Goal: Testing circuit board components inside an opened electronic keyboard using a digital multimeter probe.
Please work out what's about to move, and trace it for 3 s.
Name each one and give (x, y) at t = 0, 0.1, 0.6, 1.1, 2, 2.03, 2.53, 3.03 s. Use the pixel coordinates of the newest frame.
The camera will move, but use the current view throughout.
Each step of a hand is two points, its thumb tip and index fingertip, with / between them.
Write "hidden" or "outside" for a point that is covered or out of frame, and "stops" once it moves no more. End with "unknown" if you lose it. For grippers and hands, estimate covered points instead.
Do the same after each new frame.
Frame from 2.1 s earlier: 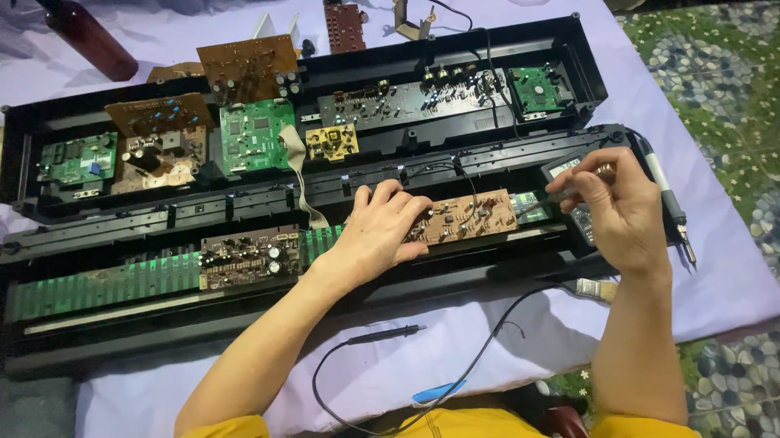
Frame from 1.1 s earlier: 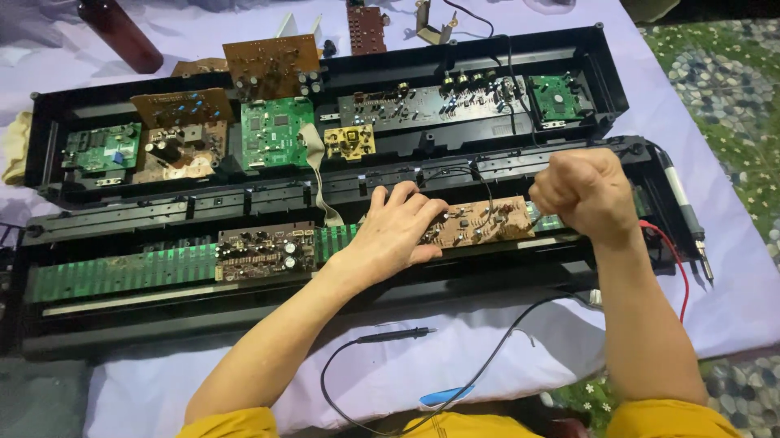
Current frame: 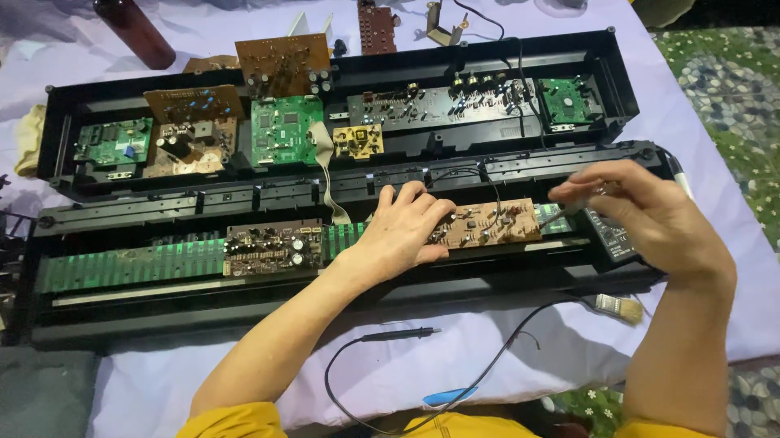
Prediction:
clear-handled tester screwdriver: (573, 206) (574, 205) (574, 201) (572, 149) (608, 196) (608, 196) (585, 180) (582, 178)
left hand: (444, 257)/(451, 208) (445, 257)/(451, 208) (445, 256)/(450, 208) (447, 256)/(450, 207) (447, 257)/(449, 208) (447, 257)/(449, 208) (404, 210)/(321, 135) (308, 304)/(271, 223)
right hand: (593, 201)/(572, 183) (595, 194)/(580, 185) (589, 186)/(580, 182) (577, 132)/(578, 111) (603, 191)/(602, 161) (600, 193)/(601, 161) (580, 183)/(576, 148) (578, 172)/(571, 142)

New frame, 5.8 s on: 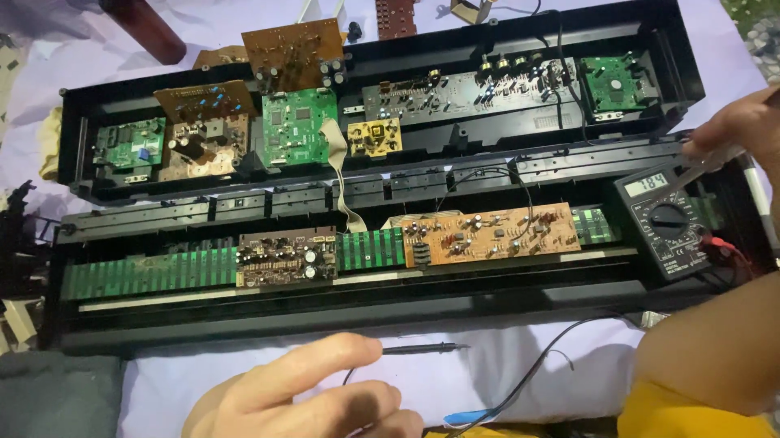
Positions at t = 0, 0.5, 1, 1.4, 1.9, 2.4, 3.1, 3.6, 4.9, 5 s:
clear-handled tester screwdriver: (701, 169) (725, 148) (632, 215) (606, 191) (619, 185) (629, 181) (712, 148) (711, 132) (639, 198) (638, 198)
left hand: (395, 406)/(404, 427) (449, 407)/(456, 388) (466, 295)/(489, 239) (488, 287)/(507, 227) (496, 284)/(505, 230) stops
right hand: (705, 185)/(694, 121) (695, 133)/(701, 99) (614, 201)/(615, 151) (625, 145)/(620, 132) (654, 141)/(646, 130) (663, 136)/(655, 127) outside/(708, 120) (770, 105)/(738, 72) (661, 151)/(660, 149) (658, 151)/(657, 150)

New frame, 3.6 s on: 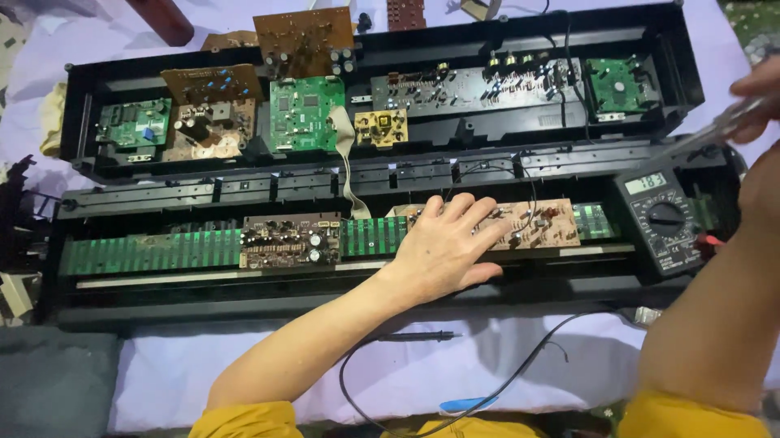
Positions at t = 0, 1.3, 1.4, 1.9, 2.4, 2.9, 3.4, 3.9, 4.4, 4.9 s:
clear-handled tester screwdriver: (707, 133) (637, 192) (636, 193) (633, 192) (622, 199) (622, 197) (638, 184) (635, 183) (630, 183) (619, 181)
right hand: (764, 106)/(734, 77) (660, 147)/(659, 146) (657, 148)/(656, 147) (654, 148)/(658, 146) (640, 154)/(651, 152) (646, 149)/(657, 155) (680, 148)/(682, 145) (670, 144)/(674, 142) (664, 141)/(669, 141) (677, 113)/(649, 144)

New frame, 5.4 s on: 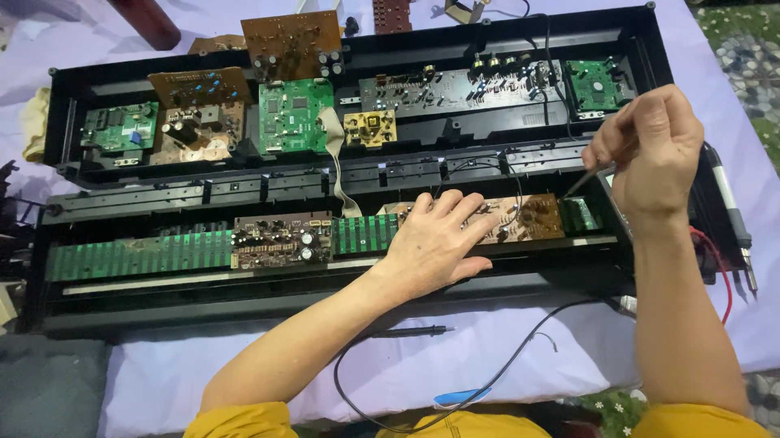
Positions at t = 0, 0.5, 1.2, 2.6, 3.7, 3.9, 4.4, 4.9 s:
clear-handled tester screwdriver: (595, 170) (590, 175) (645, 203) (586, 213) (615, 199) (612, 203) (606, 197) (615, 179)
left hand: (488, 266)/(495, 214) (488, 266)/(498, 211) (489, 265)/(495, 215) (488, 265)/(502, 210) (488, 265)/(495, 214) (487, 265)/(498, 212) (488, 265)/(497, 212) (484, 256)/(490, 197)
right hand: (644, 93)/(629, 122) (610, 142)/(610, 139) (762, 129)/(705, 156) (643, 161)/(637, 195) (635, 179)/(623, 181) (631, 187)/(613, 189) (624, 163)/(616, 172) (637, 136)/(637, 139)

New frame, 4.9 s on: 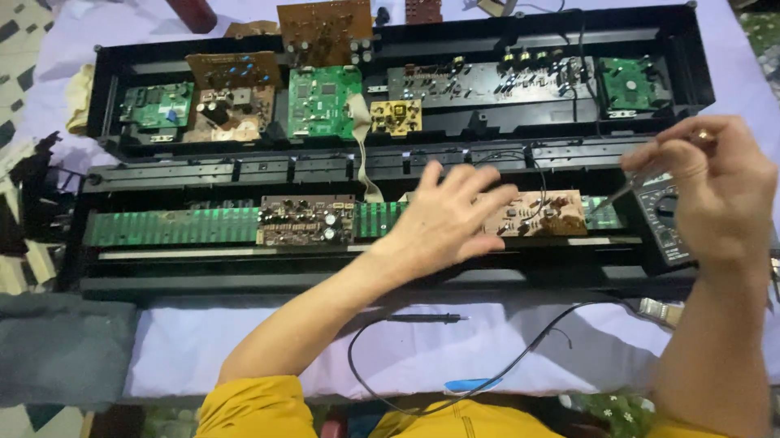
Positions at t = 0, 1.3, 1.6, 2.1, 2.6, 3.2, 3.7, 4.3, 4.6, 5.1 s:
clear-handled tester screwdriver: (643, 176) (400, 195) (390, 201) (378, 209) (343, 197) hidden hidden hidden (347, 185) (356, 217)
left hand: (502, 248)/(513, 188) (373, 245)/(369, 204) (373, 245)/(369, 204) (372, 242)/(369, 205) (377, 244)/(364, 211) (376, 243)/(362, 210) (378, 242)/(362, 211) (374, 232)/(366, 222) stops
right hand: (669, 133)/(670, 137) (397, 187)/(396, 186) (388, 194)/(385, 193) (377, 203)/(374, 197) (334, 178)/(344, 198) (322, 171)/(334, 211) (327, 164)/(344, 208) (312, 181)/(330, 192) (330, 192)/(342, 173) (363, 227)/(354, 229)

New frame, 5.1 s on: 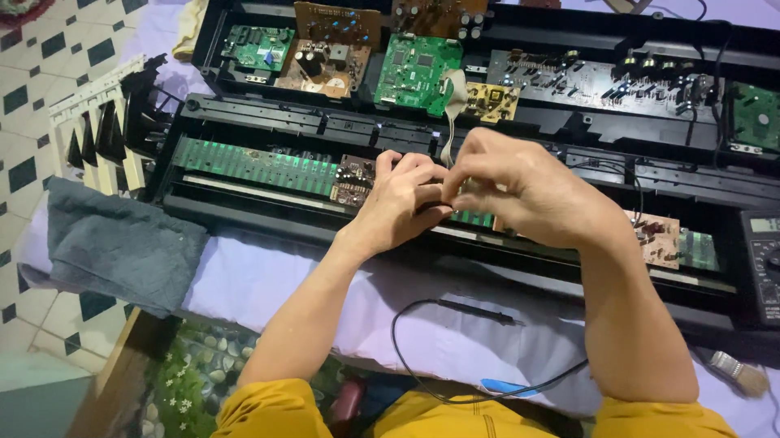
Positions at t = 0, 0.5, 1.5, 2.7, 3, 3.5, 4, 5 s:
clear-handled tester screwdriver: (452, 192) (448, 167) hidden (444, 164) (444, 180) (448, 178) (451, 176) (450, 162)
left hand: (450, 211)/(443, 202) (450, 209)/(449, 210) (449, 213)/(446, 205) (447, 213)/(443, 207) (450, 208)/(449, 207) (443, 209)/(445, 206) (454, 228)/(452, 208) (454, 225)/(449, 208)
right hand: (456, 203)/(448, 204) (445, 172)/(451, 163) (452, 137)/(437, 160) (423, 171)/(439, 151) (443, 182)/(421, 171) (434, 190)/(410, 176) (451, 180)/(445, 171) (452, 169)/(452, 144)

